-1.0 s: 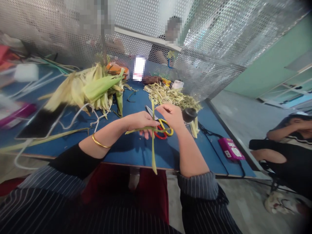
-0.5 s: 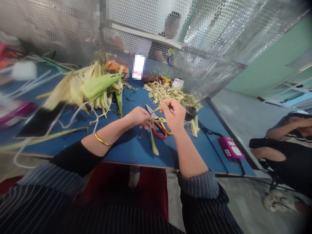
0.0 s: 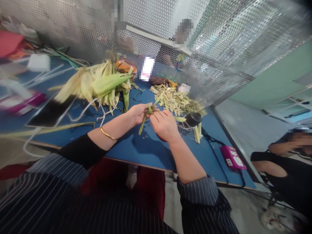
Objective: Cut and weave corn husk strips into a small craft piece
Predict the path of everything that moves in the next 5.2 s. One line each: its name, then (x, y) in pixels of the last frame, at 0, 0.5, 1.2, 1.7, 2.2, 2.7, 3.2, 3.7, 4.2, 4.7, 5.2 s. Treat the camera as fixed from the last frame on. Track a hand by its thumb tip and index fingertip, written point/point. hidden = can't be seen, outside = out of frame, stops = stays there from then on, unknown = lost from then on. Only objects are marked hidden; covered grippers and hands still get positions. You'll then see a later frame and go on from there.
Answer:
woven green corn husk strips: (150, 109) (150, 108) (160, 112) (153, 107) (159, 112) (160, 112) (158, 106) (158, 107) (159, 110) stops
right hand: (152, 118)/(152, 120) (148, 122)/(144, 121) (163, 111)/(163, 112) (160, 116)/(154, 111) (163, 109)/(162, 112) (163, 109)/(166, 117) (172, 109)/(171, 109) (170, 110)/(172, 103) (170, 106)/(168, 110) (164, 112)/(162, 115) (163, 112)/(161, 115)

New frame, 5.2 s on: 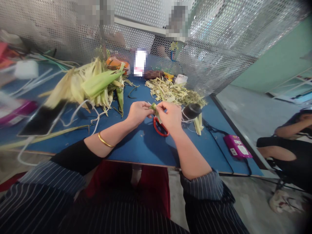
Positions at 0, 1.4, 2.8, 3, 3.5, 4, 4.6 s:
woven green corn husk strips: (154, 107) (159, 113) (159, 115) (161, 112) (157, 117) (154, 109) (148, 100)
left hand: (155, 112)/(153, 109) (156, 117)/(162, 110) (158, 121)/(163, 117) (159, 119)/(160, 111) (161, 121)/(158, 125) (157, 108)/(156, 111) (152, 100)/(152, 102)
right hand: (158, 107)/(157, 111) (161, 104)/(161, 112) (159, 105)/(161, 110) (161, 103)/(163, 109) (154, 107)/(157, 113) (163, 99)/(162, 104) (164, 101)/(161, 106)

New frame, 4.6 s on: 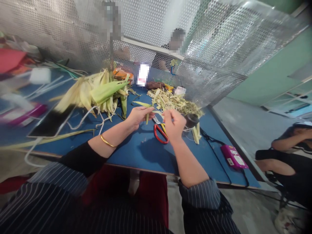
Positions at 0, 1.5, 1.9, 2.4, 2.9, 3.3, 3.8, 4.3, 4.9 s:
woven green corn husk strips: (151, 109) (151, 112) (150, 112) (156, 116) (160, 118) (158, 118) (159, 121) (156, 115) (152, 113)
left hand: (154, 109)/(154, 111) (156, 112)/(153, 115) (154, 110)/(152, 112) (159, 112)/(157, 119) (161, 119)/(155, 124) (160, 121)/(156, 128) (160, 125)/(157, 131) (160, 113)/(158, 119) (156, 111)/(155, 116)
right hand: (165, 110)/(162, 115) (155, 115)/(156, 120) (153, 117)/(155, 123) (161, 111)/(161, 117) (164, 109)/(164, 118) (157, 115)/(158, 120) (159, 113)/(159, 117) (161, 110)/(159, 116) (156, 114)/(157, 119)

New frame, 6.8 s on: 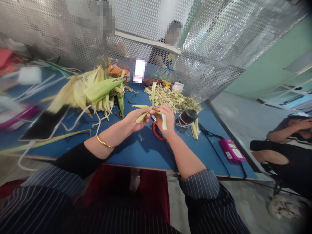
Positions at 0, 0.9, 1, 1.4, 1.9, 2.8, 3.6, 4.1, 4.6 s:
left hand: (153, 108)/(154, 110) (151, 106)/(152, 109) (149, 105)/(151, 108) (156, 110)/(159, 115) (158, 115)/(158, 118) (154, 110)/(153, 111) (150, 108)/(150, 106) (152, 105)/(152, 108) (154, 112)/(154, 111)
right hand: (153, 111)/(152, 113) (153, 113)/(152, 114) (154, 112)/(152, 113) (159, 108)/(157, 112) (162, 107)/(161, 111) (149, 115)/(150, 121) (148, 117)/(150, 123) (155, 111)/(154, 114) (159, 109)/(158, 107)

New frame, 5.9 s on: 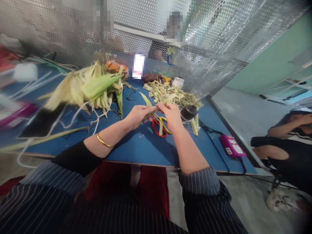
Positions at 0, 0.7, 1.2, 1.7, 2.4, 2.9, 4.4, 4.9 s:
woven green corn husk strips: (155, 109) (151, 102) (151, 103) (147, 101) (145, 104) (147, 104) (148, 106) (155, 105)
left hand: (157, 108)/(156, 113) (154, 104)/(156, 103) (152, 106)/(153, 103) (148, 103)/(150, 103) (150, 102)/(147, 105) (151, 103)/(150, 105) (149, 104)/(151, 104) (148, 99)/(148, 100)
right hand: (159, 103)/(158, 108) (154, 106)/(156, 112) (152, 111)/(152, 116) (156, 105)/(157, 108) (148, 112)/(152, 100) (153, 109)/(152, 110) (149, 113)/(151, 118) (160, 102)/(160, 105)

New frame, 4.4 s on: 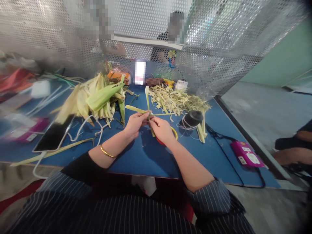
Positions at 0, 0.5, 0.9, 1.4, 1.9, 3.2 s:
woven green corn husk strips: (149, 114) (155, 114) (159, 113) (154, 119) (149, 114) (149, 116)
left hand: (150, 113)/(152, 113) (148, 109)/(148, 109) (146, 106)/(145, 108) (155, 119)/(156, 119) (151, 112)/(150, 113) (150, 113)/(150, 116)
right hand: (150, 121)/(152, 127) (160, 111)/(161, 113) (164, 109)/(164, 112) (158, 113)/(160, 115) (153, 120)/(155, 125) (153, 121)/(152, 121)

